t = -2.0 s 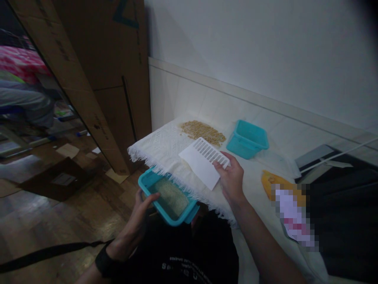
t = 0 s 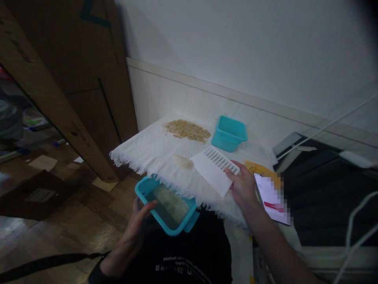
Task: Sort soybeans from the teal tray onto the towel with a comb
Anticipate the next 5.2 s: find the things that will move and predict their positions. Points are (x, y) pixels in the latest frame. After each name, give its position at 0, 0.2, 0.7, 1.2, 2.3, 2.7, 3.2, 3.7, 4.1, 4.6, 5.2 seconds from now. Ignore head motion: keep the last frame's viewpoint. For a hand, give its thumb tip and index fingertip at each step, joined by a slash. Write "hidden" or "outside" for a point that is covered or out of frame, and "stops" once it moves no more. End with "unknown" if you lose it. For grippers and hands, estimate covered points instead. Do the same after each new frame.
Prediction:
small pile of white rice grains: (183, 162) (183, 163) (179, 161) (179, 161) (177, 165) (171, 172) (177, 160) (177, 160) (173, 163) stops
left hand: (157, 198)/(148, 190) (158, 199)/(148, 190) (156, 197)/(145, 189) (151, 194)/(144, 189) (150, 194)/(142, 188) (149, 193)/(141, 188) (149, 193)/(140, 187) (149, 193)/(141, 187) (149, 192)/(141, 186) (149, 193)/(142, 186) (146, 191)/(137, 186)
right hand: (225, 169)/(231, 162) (222, 172)/(227, 165) (211, 182)/(215, 172) (223, 165)/(229, 158) (214, 176)/(221, 169) (203, 172)/(209, 164) (220, 157)/(229, 151) (213, 170)/(212, 163) (208, 189)/(203, 184) (209, 179)/(211, 170) (206, 169)/(204, 162)

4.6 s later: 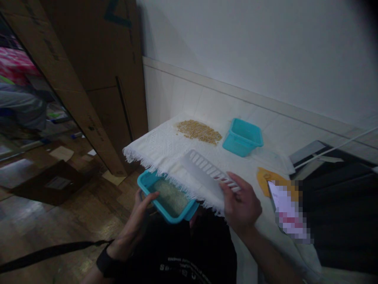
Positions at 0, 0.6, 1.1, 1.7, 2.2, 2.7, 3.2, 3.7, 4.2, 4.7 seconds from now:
small pile of white rice grains: (184, 162) (185, 161) (182, 164) (179, 167) (176, 172) (176, 171) (175, 170) (175, 169) hidden hidden
left hand: (159, 191)/(151, 184) (156, 189)/(146, 183) (156, 189)/(147, 183) (155, 190)/(147, 183) (154, 190)/(145, 182) (153, 190)/(145, 182) (153, 188)/(142, 182) stops
right hand: (222, 183)/(225, 174) (219, 173)/(217, 165) (220, 175)/(220, 168) (215, 189)/(211, 183) (206, 191)/(201, 183) (209, 185)/(205, 177) (206, 165)/(203, 160) (203, 168)/(200, 163) (193, 186)/(179, 180) (195, 172)/(187, 166)

